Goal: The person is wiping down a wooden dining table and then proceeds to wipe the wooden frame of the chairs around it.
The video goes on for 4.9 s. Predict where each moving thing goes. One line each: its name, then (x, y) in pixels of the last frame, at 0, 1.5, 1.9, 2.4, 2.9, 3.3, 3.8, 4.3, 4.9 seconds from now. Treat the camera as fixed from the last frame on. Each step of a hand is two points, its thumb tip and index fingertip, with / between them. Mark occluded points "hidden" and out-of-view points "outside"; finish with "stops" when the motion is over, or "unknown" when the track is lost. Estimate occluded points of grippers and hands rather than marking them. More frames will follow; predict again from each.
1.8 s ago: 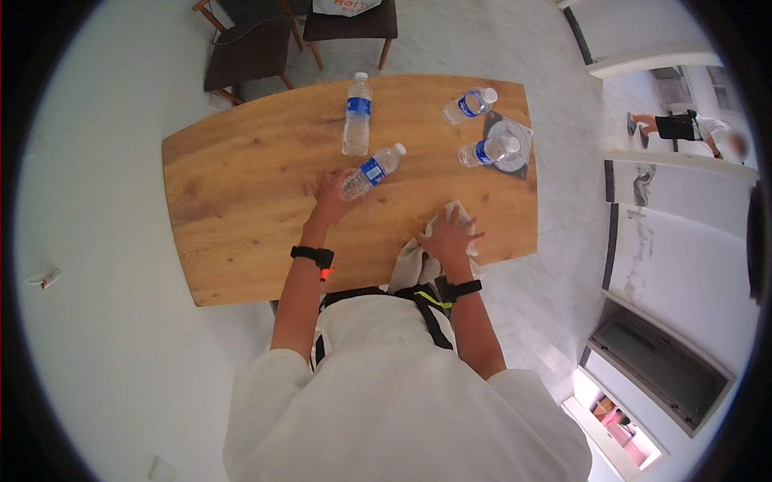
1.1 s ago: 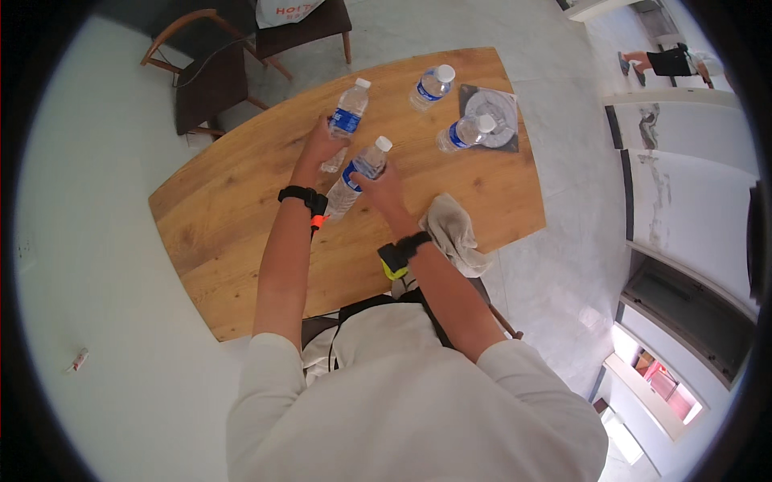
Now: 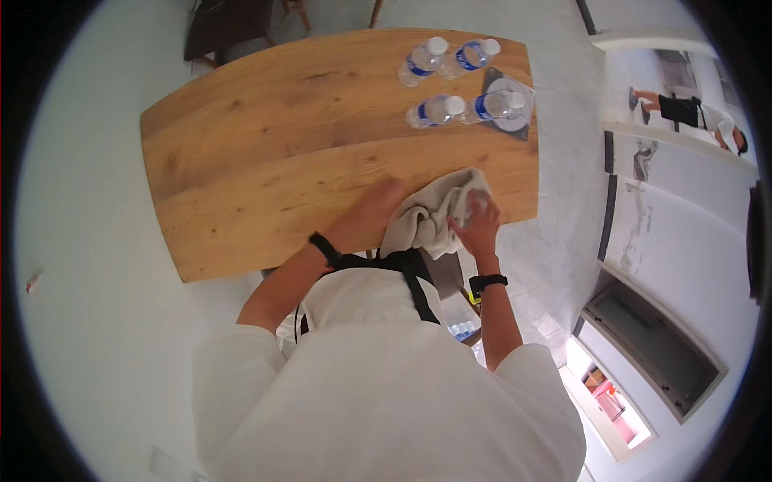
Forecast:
beige wiping cloth: (434, 214) (427, 199) (263, 239) (195, 263) (181, 201) (179, 144) (293, 113) (251, 133) (230, 267)
left hand: (401, 204)/(406, 189) (427, 219)/(432, 193) (313, 236)/(289, 221) (231, 262)/(205, 254) (194, 191)/(168, 181) (180, 120)/(158, 116) (330, 97)/(323, 72) (261, 108)/(231, 88) (225, 253)/(199, 267)
right hand: (455, 217)/(472, 192) (458, 205)/(477, 179) (316, 250)/(312, 207) (247, 269)/(222, 239) (218, 202)/(198, 172) (223, 153)/(214, 131) (326, 175)/(328, 152) (317, 169)/(315, 146) (282, 255)/(255, 257)

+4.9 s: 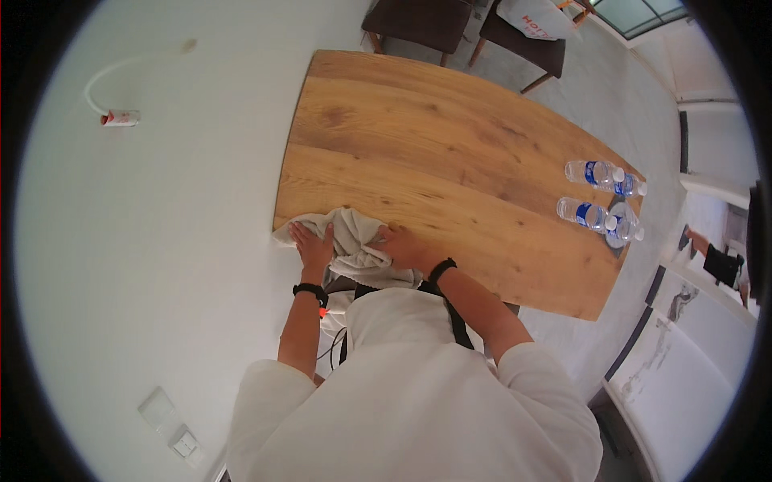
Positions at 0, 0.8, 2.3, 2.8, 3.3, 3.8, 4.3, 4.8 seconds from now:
beige wiping cloth: (350, 243) (359, 227) (376, 128) (423, 114) (462, 177) (453, 96) (439, 166) (478, 172)
left hand: (333, 225)/(294, 222) (327, 227)/(295, 235) (352, 89)/(313, 86) (411, 84)/(397, 54) (427, 181)/(417, 144) (427, 90)/(394, 75) (427, 168)/(406, 125) (472, 177)/(456, 144)
right hand: (395, 258)/(367, 246) (388, 250)/(366, 220) (384, 166)/(380, 135) (429, 140)/(434, 117) (490, 186)/(507, 182) (470, 91)/(473, 83) (445, 205)/(448, 173) (477, 194)/(503, 168)

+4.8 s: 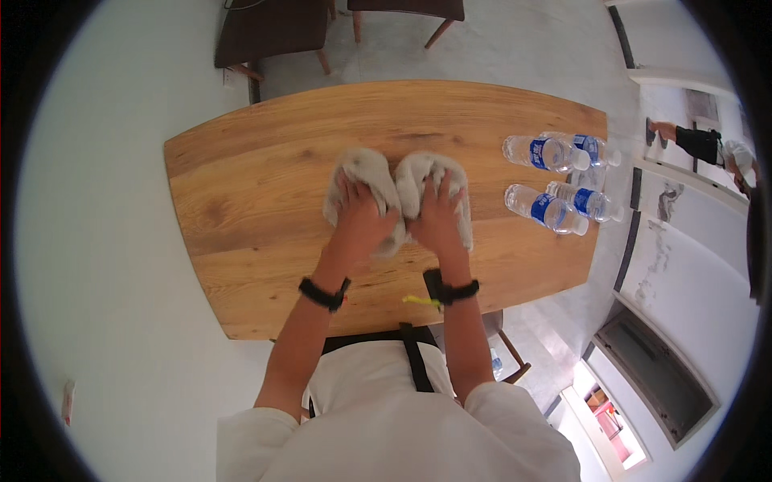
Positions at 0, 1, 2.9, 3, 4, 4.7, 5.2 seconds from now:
beige wiping cloth: (398, 199) (236, 199) (406, 269) (413, 273) (295, 251) (420, 258) (537, 240)
left hand: (393, 212)/(360, 176) (206, 178)/(203, 173) (436, 259)/(458, 229) (448, 268)/(469, 240) (247, 267)/(233, 256) (344, 264)/(331, 255) (519, 285)/(511, 270)
right hand: (406, 222)/(428, 176) (257, 234)/(256, 195) (385, 304)/(377, 292) (399, 305)/(392, 293) (340, 296)/(331, 268) (483, 269)/(481, 253) (564, 245)/(577, 234)

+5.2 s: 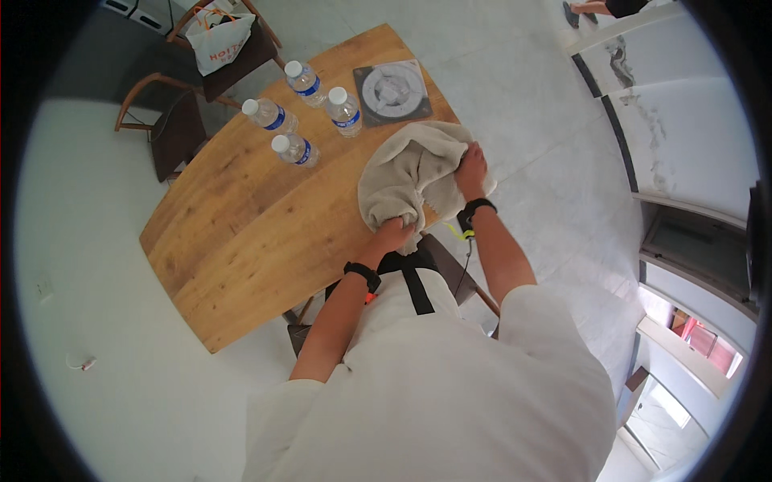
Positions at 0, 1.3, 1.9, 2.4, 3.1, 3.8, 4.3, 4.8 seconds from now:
beige wiping cloth: (413, 175) (410, 204) (443, 173) (498, 223) (397, 305) (463, 299) (376, 294) (473, 291)
left hand: (412, 226)/(404, 217) (387, 218)/(370, 206) (446, 176)/(429, 170) (489, 230)/(482, 225) (467, 353)/(464, 363) stops
right hand: (459, 163)/(467, 145) (463, 202)/(440, 195) (465, 176)/(447, 171) (497, 219)/(468, 224) (395, 304)/(378, 308) (466, 296)/(462, 297) (380, 283)/(364, 280) (470, 275)/(463, 285)

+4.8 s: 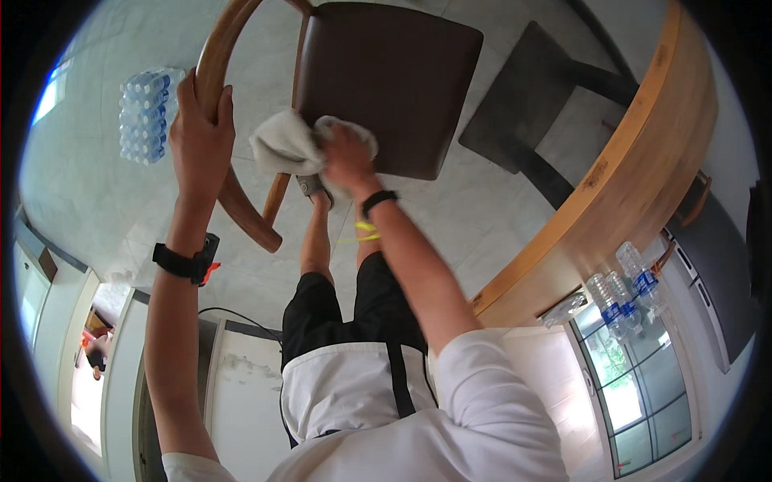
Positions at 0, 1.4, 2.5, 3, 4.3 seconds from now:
beige wiping cloth: (304, 142) (345, 141) (447, 92) (318, 66) (442, 184)
left hand: (228, 88)/(201, 69) (231, 81)/(204, 64) (233, 102)/(210, 70) (233, 104)/(211, 72) (321, 475)/outside
right hand: (332, 157)/(328, 135) (341, 164)/(332, 148) (468, 98)/(492, 88) (315, 87)/(319, 73) (442, 196)/(440, 179)

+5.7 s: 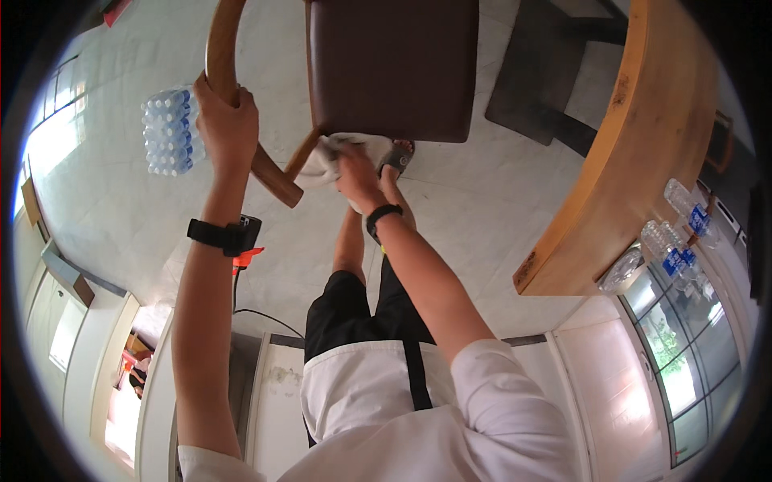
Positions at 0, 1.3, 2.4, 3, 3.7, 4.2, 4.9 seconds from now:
beige wiping cloth: (338, 158) (424, 79) (409, 24) (456, 97) (356, 50) (406, 129) (354, 63)
wooden chair with brown seat: (386, 66) (386, 66) (386, 66) (386, 66) (386, 64) (395, 59) (388, 41)
left hand: (241, 89)/(210, 72) (244, 96)/(218, 74) (236, 100)/(207, 86) (238, 105)/(208, 90) (236, 103)/(204, 92) (240, 112)/(212, 96) (228, 125)/(255, 85)
right hand: (340, 168)/(337, 151) (440, 80)/(448, 63) (436, 9)/outside (466, 90)/(476, 73) (365, 56)/(353, 23) (387, 151)/(404, 147) (356, 116)/(400, 87)

